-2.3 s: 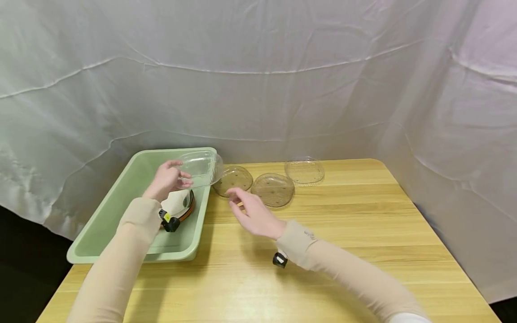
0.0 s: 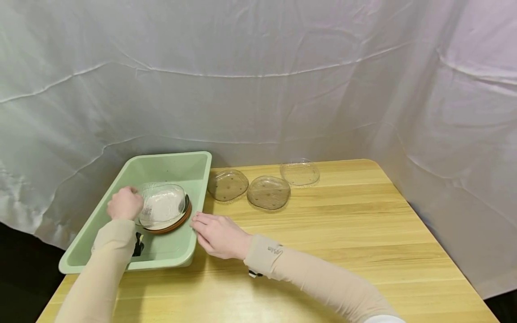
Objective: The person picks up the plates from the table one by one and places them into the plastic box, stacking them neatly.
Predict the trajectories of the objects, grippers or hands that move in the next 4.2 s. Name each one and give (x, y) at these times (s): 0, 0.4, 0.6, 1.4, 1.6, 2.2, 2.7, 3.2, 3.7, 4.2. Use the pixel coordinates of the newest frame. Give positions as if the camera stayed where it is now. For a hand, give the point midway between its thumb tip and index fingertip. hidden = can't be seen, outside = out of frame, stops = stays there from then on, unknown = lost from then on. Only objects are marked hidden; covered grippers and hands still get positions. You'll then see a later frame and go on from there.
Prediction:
left hand: (137, 193) (136, 197) (135, 199) (138, 199) (139, 199) (140, 201) (139, 200) (137, 192) (149, 176) unknown

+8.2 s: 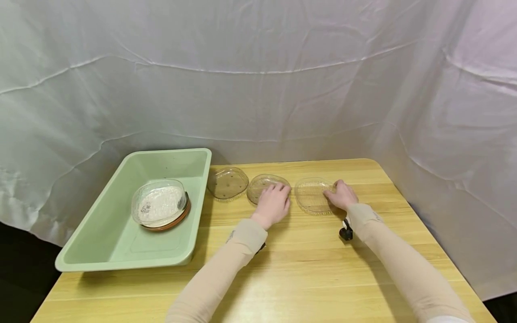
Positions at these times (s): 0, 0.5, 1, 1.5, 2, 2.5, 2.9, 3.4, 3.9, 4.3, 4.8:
clear plastic plate: (315, 195) (313, 195) (314, 196) (319, 197) (321, 202) (315, 208) (309, 204) (290, 194) (282, 187) (280, 189) (279, 192)
left hand: (291, 193) (293, 194) (293, 195) (294, 196) (294, 196) (289, 193) (279, 187) (268, 177) (263, 170) (264, 171) (264, 176)
right hand: (331, 188) (330, 193) (332, 192) (335, 192) (337, 194) (331, 199) (324, 196) (310, 186) (300, 183) (297, 182) (294, 185)

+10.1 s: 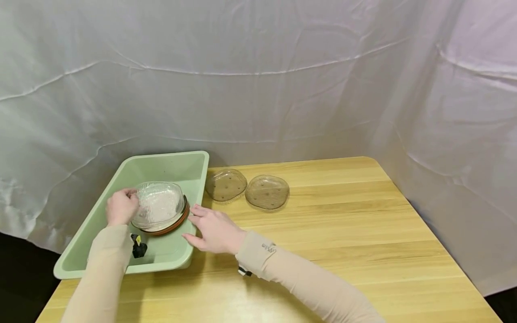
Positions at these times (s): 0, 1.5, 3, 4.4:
clear plastic plate: (157, 204) hidden (157, 204) (146, 202)
right hand: (188, 226) (188, 226) (188, 225) (266, 180)

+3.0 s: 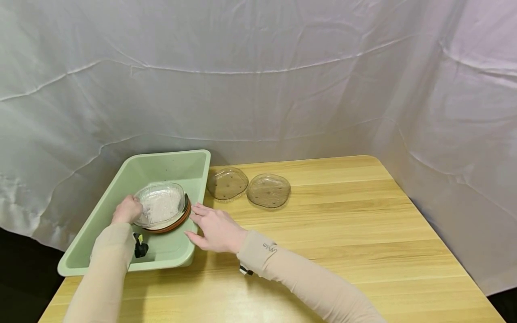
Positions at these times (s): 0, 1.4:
clear plastic plate: (159, 203) (148, 200)
left hand: (135, 199) (192, 144)
right hand: (189, 223) (267, 179)

